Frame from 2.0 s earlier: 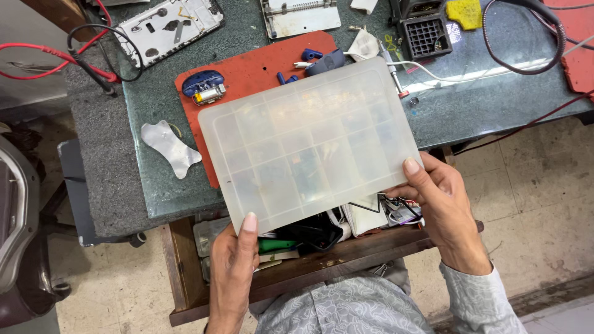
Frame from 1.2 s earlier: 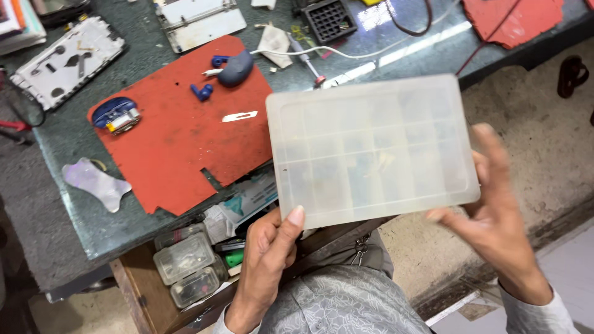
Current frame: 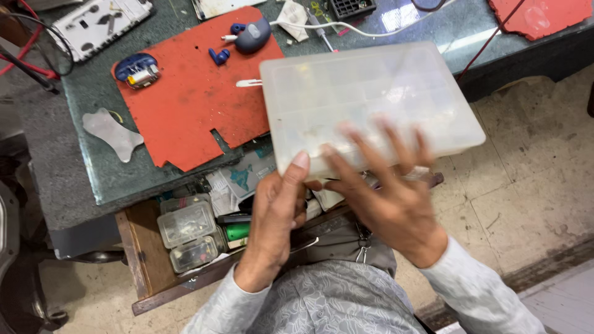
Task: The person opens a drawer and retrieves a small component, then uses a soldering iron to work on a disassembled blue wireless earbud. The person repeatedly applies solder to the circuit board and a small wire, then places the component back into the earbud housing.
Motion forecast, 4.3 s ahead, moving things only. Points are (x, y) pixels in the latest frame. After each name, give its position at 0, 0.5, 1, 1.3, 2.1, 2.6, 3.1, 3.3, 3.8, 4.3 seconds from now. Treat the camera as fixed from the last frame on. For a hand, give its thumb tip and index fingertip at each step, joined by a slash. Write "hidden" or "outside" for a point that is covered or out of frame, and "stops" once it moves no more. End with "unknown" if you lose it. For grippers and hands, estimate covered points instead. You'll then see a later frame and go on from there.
translucent plastic compartment box: (369, 109) (365, 99) (500, 177) (485, 207) (450, 124) hidden hidden hidden hidden hidden
left hand: (296, 161)/(315, 189) (285, 164)/(316, 192) (475, 252)/(453, 259) (471, 261)/(446, 260) (388, 238)/(387, 263) (383, 242)/(383, 265) (389, 250)/(385, 271) (395, 244)/(389, 265) (390, 236)/(388, 261) (276, 141)/(305, 143)
right hand: (327, 184)/(327, 150) (325, 174)/(305, 153) (543, 214)/(527, 199) (503, 215)/(499, 212) (474, 115)/(471, 112) (416, 92)/(410, 90) (418, 85)/(409, 87) (421, 83)/(416, 84) (466, 59)/(474, 56) (531, 142)/(543, 136)

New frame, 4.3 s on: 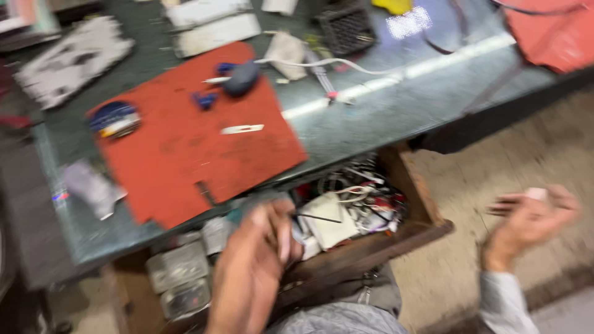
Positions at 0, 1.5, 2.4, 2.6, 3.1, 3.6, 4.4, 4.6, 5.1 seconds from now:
blue earbud case insert with circuit board and battery: (114, 120) (126, 119) (191, 159) (194, 159) (189, 156) (198, 152) (203, 155) stops
left hand: (255, 215)/(289, 210) (128, 133)/(92, 94) (197, 179)/(175, 145) (196, 179)/(174, 147) (176, 156)/(170, 127) (205, 164)/(171, 113) (211, 171)/(174, 122) (214, 172)/(182, 122) (214, 171)/(180, 124)
right hand: (530, 195)/(542, 191) (209, 161)/(204, 151) (221, 151)/(217, 145) (223, 150)/(220, 144) (227, 152)/(220, 146) (237, 141)/(229, 132) (230, 144)/(225, 136) (228, 145)/(225, 139) (225, 151)/(220, 142)

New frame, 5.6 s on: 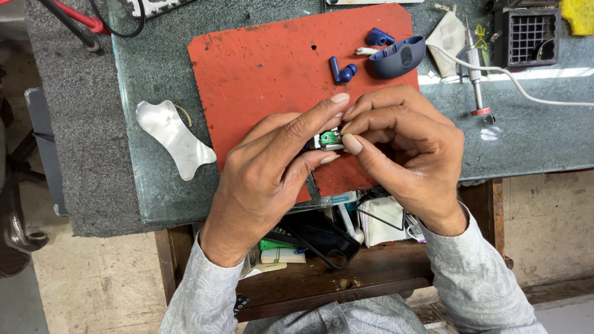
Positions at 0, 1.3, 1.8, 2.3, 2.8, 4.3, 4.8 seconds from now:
blue earbud case insert with circuit board and battery: (327, 140) (327, 146) (332, 147) (336, 145) (337, 144) (341, 143) (336, 136)
left hand: (337, 160)/(340, 97) (328, 157)/(324, 132) (324, 162)/(325, 140) (327, 161)/(332, 141) (328, 158)/(331, 139) (326, 156)/(332, 129) (330, 144)/(330, 119)
right hand: (351, 140)/(351, 129) (337, 138)/(341, 130) (346, 140)/(345, 130) (353, 143)/(347, 133) (355, 137)/(347, 125) outside outside

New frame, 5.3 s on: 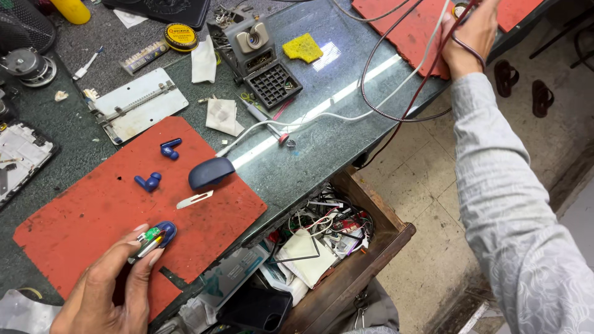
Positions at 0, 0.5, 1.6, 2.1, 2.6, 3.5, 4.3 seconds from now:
blue earbud case insert with circuit board and battery: (155, 238) (142, 249) (144, 252) (148, 246) (149, 243) (155, 238) (151, 237)
black soldering iron: (466, 13) (544, 62) (223, 135) (230, 204) (206, 172) (249, 193) (250, 202)
blue earbud case outer shell: (212, 173) (212, 173) (197, 156) (149, 94) stops
small round tin of solder flux: (461, 11) (555, 15) (202, 237) (207, 229) (176, 183) (183, 181) (183, 181)
left hand: (151, 245)/(133, 234) (142, 256)/(123, 244) (152, 270)/(128, 251) (153, 265)/(132, 249) (152, 266)/(132, 249) (161, 257)/(137, 245) (161, 255)/(134, 242)
right hand: (450, 16)/outside (539, 12)/outside (189, 151)/(188, 127) (224, 256)/(212, 211) (188, 194)/(175, 164) (227, 190)/(220, 180) (230, 199)/(217, 188)

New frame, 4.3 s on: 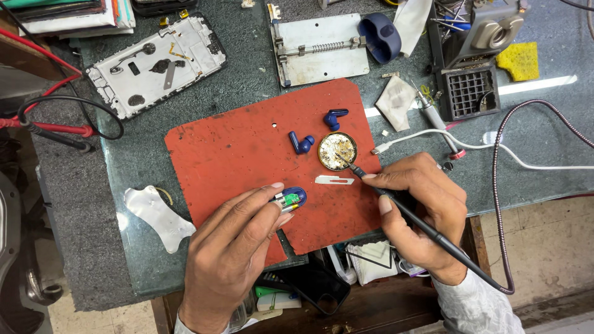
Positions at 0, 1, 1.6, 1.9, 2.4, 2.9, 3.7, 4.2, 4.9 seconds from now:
black soldering iron: (411, 218) (411, 220) (426, 203) (424, 204) (426, 212) (391, 227) (388, 236) (388, 237) (397, 233)
right hand: (384, 200)/(374, 179) (383, 201)/(375, 181) (401, 180)/(388, 173) (400, 180)/(388, 175) (396, 188)/(387, 177) (356, 219)/(359, 210) (342, 225)/(347, 212) (343, 228)/(347, 213) (362, 218)/(369, 206)

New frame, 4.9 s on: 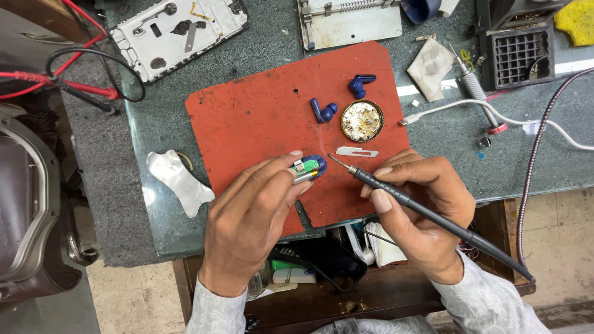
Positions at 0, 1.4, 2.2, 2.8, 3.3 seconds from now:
blue earbud case insert with circuit board and battery: (308, 168) (287, 180) (291, 179) (297, 169) (306, 167)
black soldering iron: (418, 208) (357, 189) (354, 186) (356, 190) (423, 202)
left hand: (307, 185)/(290, 167) (301, 191)/(274, 170) (299, 194)/(279, 168) (298, 191)/(293, 173) (303, 186)/(297, 169)
right hand: (379, 190)/(388, 178) (307, 177)/(304, 165) (311, 173)/(306, 166) (313, 175)/(310, 163) (369, 177)/(358, 156)

